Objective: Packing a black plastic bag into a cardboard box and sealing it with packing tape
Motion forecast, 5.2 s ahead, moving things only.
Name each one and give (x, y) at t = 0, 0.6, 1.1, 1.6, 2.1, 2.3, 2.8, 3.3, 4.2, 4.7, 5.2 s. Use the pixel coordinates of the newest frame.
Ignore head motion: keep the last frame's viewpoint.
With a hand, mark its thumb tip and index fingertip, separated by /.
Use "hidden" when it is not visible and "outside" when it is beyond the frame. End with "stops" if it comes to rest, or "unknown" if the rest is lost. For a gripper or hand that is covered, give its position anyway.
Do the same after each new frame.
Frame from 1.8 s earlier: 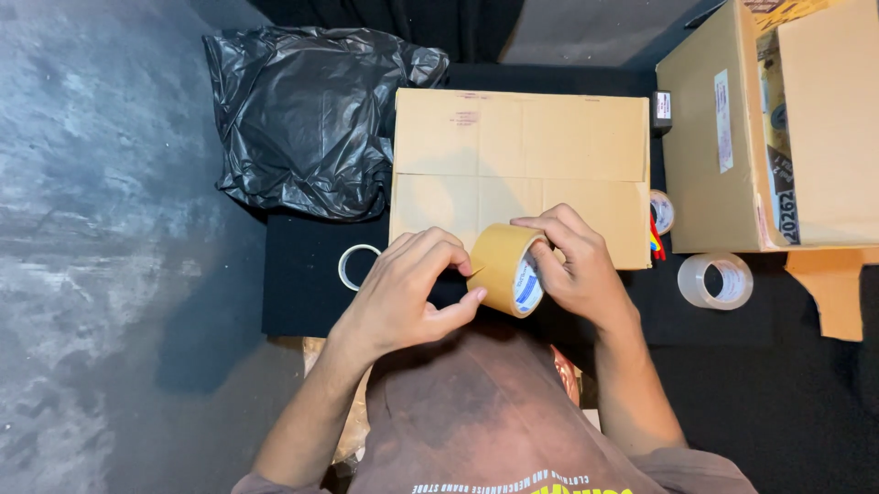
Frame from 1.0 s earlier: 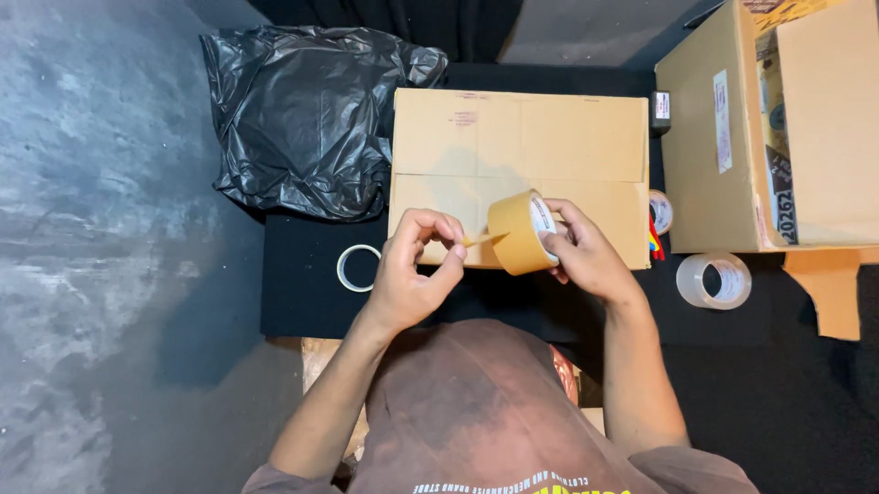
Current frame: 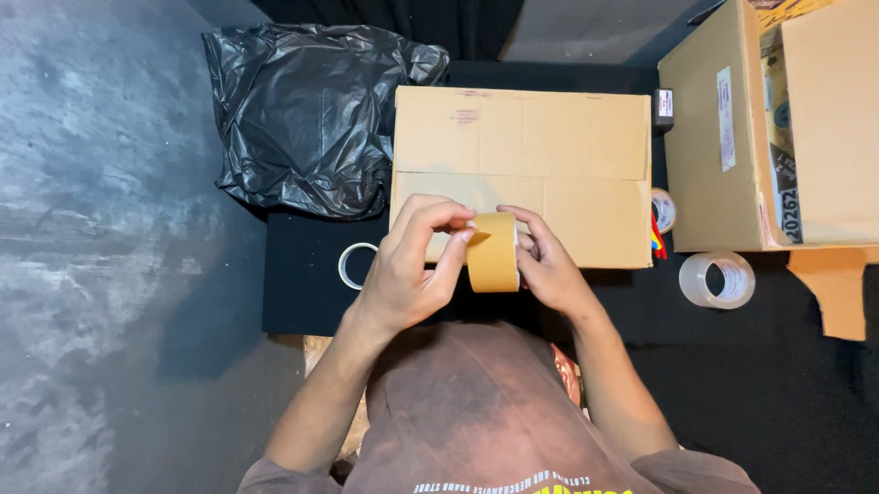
brown packing tape roll: (493, 252) (493, 219) (499, 193) (492, 184) (457, 216) (440, 230) (465, 190) (485, 159) (546, 135) (585, 124) (590, 119)
left hand: (464, 232)/(471, 211) (482, 235)/(500, 234) (505, 284)/(525, 294) (526, 320)/(548, 317) (490, 287)/(496, 285) (465, 257)/(464, 253) (447, 288)/(450, 305) (416, 310)/(418, 334) (291, 261)/(265, 255) (279, 272)/(253, 254) (202, 280)/(235, 277)
right hand: (509, 249)/(500, 213) (501, 234)/(505, 211) (496, 208)/(500, 202) (473, 219)/(471, 227) (447, 237)/(477, 160) (433, 233)/(424, 216) (477, 206)/(474, 200) (474, 189)/(470, 189) (513, 168)/(515, 176) (542, 140)/(526, 135) (554, 137)/(527, 130)

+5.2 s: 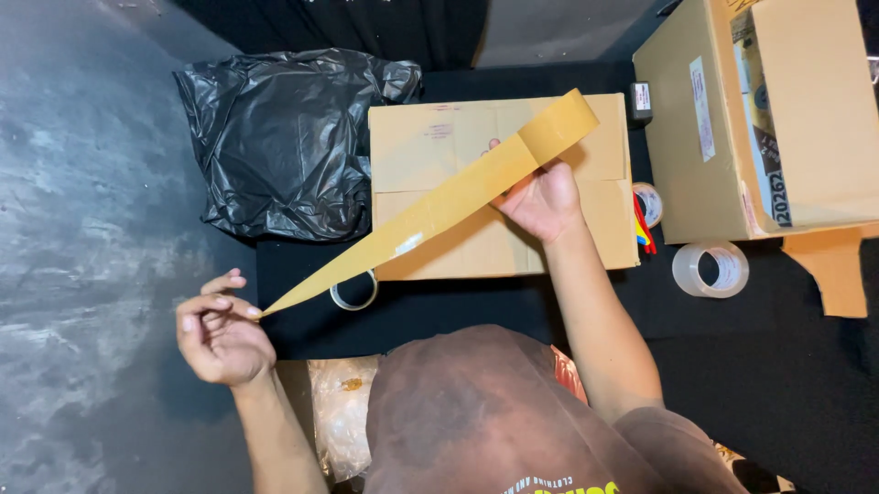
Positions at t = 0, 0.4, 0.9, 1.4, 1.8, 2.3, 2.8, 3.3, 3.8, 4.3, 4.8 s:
brown packing tape roll: (559, 126) (532, 146) (524, 171) (518, 197) (550, 195) (515, 193) stops
yellow utility knife: (641, 232) (641, 232) (641, 232) (641, 232) (641, 232) (641, 232) (642, 219) (706, 194) (441, 189) (418, 158) (420, 153)
left hand: (189, 320)/(222, 314) (229, 309)/(179, 306) (223, 230)/(180, 217) (217, 267)/(179, 266) (265, 235)/(235, 234) (246, 239)/(216, 238) (227, 258)/(194, 255) (230, 276)/(201, 271) (257, 293)/(229, 289) (279, 312)/(252, 307) (313, 334)/(291, 330)
right hand: (530, 143)/(503, 138) (549, 151)/(541, 133) (544, 186)/(538, 147) (546, 197)/(542, 163) (572, 194)/(591, 167) (666, 205)/(665, 187) (648, 232)/(652, 230) (684, 228)/(695, 219) (479, 226)/(477, 211) (473, 168)/(477, 170) (476, 167)/(478, 169)

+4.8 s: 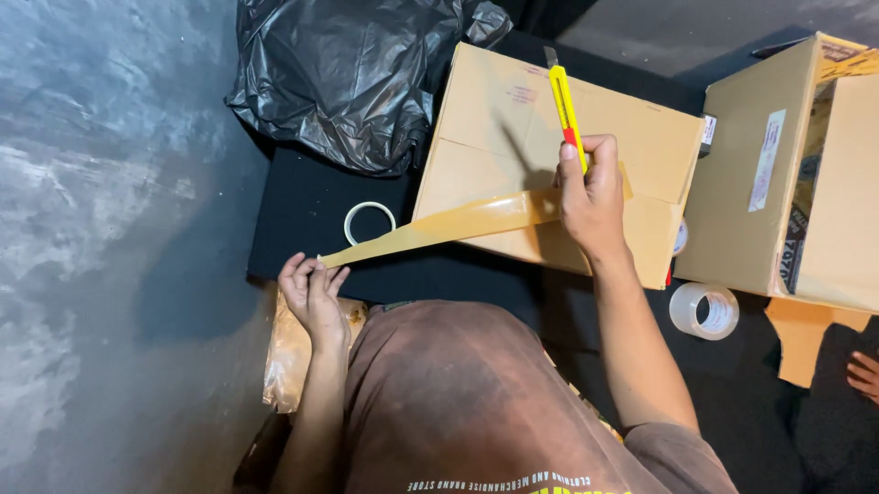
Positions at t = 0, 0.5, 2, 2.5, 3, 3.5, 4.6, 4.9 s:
brown packing tape roll: (622, 181) (622, 181) (622, 181) (622, 181) (622, 181) (622, 181) (599, 191) (603, 190)
yellow utility knife: (567, 115) (575, 114) (483, 251) (480, 247) (499, 288) (677, 222) (658, 196) (658, 196)
scrap of brown tape: hidden hidden hidden hidden hidden hidden (406, 215) (437, 229)
left hand: (321, 267)/(298, 256) (360, 236)/(363, 219) (399, 217)/(397, 202) (450, 209)/(439, 183) (450, 209)/(440, 183) (447, 223)/(423, 191) (408, 207)/(403, 203) (438, 210)/(433, 206)
right hand: (572, 149)/(570, 152) (578, 151)/(576, 139) (483, 279)/(494, 272) (480, 280)/(491, 275) (502, 317)/(508, 310) (670, 249)/(664, 236) (620, 206)/(620, 171) (600, 235)/(644, 214)

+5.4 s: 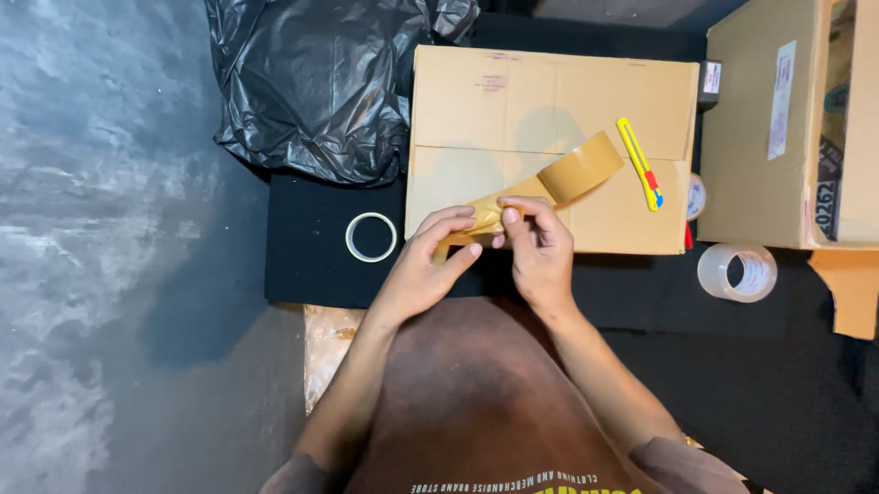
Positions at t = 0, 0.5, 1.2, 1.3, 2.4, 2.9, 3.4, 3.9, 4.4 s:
brown packing tape roll: (580, 167) (580, 167) (580, 167) (580, 167) (580, 167) (580, 167) (580, 167) (572, 169) (571, 185)
scrap of brown tape: (477, 226) (469, 221) (466, 258) (425, 275) hidden hidden (370, 256) stops
left hand: (478, 251)/(475, 224) (444, 213)/(464, 182) (427, 217)/(443, 197) (418, 220)/(451, 205) (495, 279)/(510, 224) (445, 286)/(504, 227) (347, 221)/(367, 213) (359, 250)/(355, 236) (360, 250)/(366, 236)
right hand: (511, 211)/(505, 200) (458, 258)/(464, 214) (485, 267)/(476, 252) (445, 328)/(428, 282) (528, 216)/(518, 153) (519, 246)/(519, 152) (546, 230)/(518, 200) (603, 197)/(595, 123) (600, 208)/(583, 152)

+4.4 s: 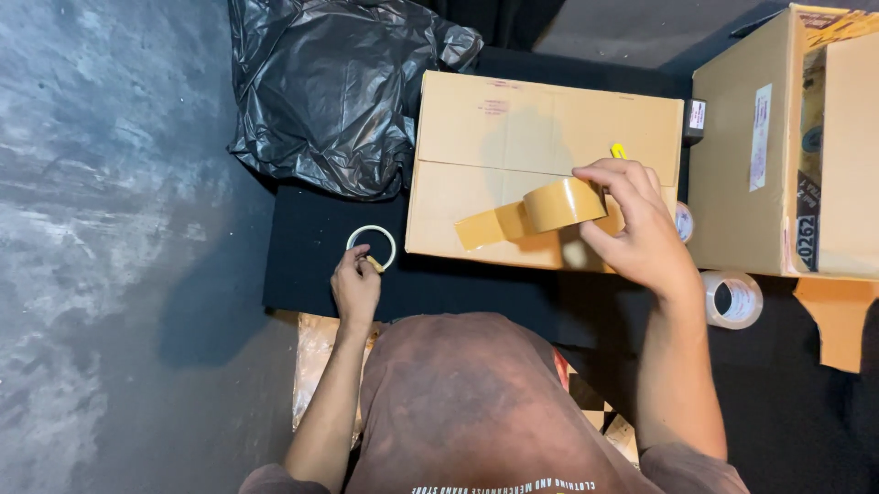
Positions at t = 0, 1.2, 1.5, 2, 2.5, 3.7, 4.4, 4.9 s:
brown packing tape roll: (564, 203) (525, 225) (519, 221) (528, 222) (551, 203) (556, 211) (557, 191) (551, 184)
left hand: (361, 261)/(367, 248) (466, 240)/(458, 212) (468, 240)/(465, 207) (472, 239)/(479, 215) (468, 223)/(471, 222) (472, 232)/(473, 224) (462, 188)/(474, 174) (449, 182)/(450, 148)
right hand: (591, 226)/(576, 173) (548, 241)/(530, 196) (545, 237)/(532, 190) (547, 239)/(540, 190) (563, 216)/(577, 171) (575, 218)/(585, 184) (566, 204)/(592, 166) (555, 210)/(590, 158)

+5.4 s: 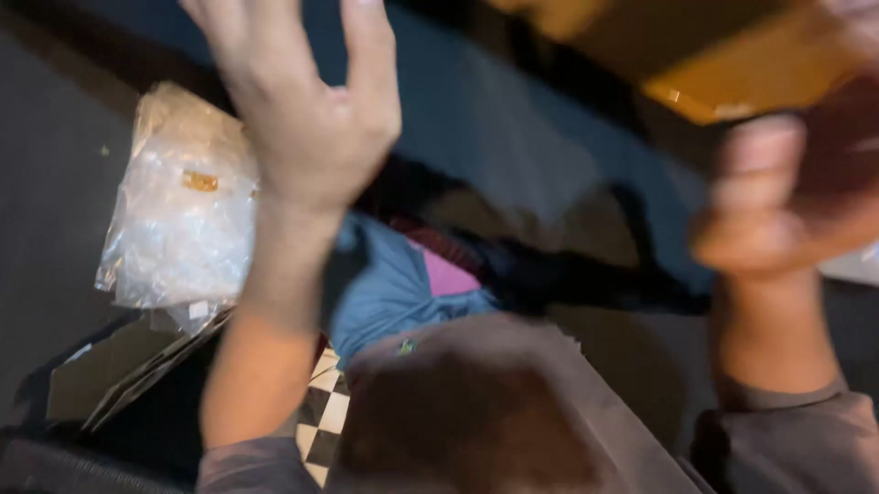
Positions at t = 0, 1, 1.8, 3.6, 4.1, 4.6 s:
right hand: (759, 168)/(749, 156) (556, 235)/(557, 204) (499, 300)/(489, 286) (590, 209)/(594, 220) (529, 262)/(512, 196) unknown

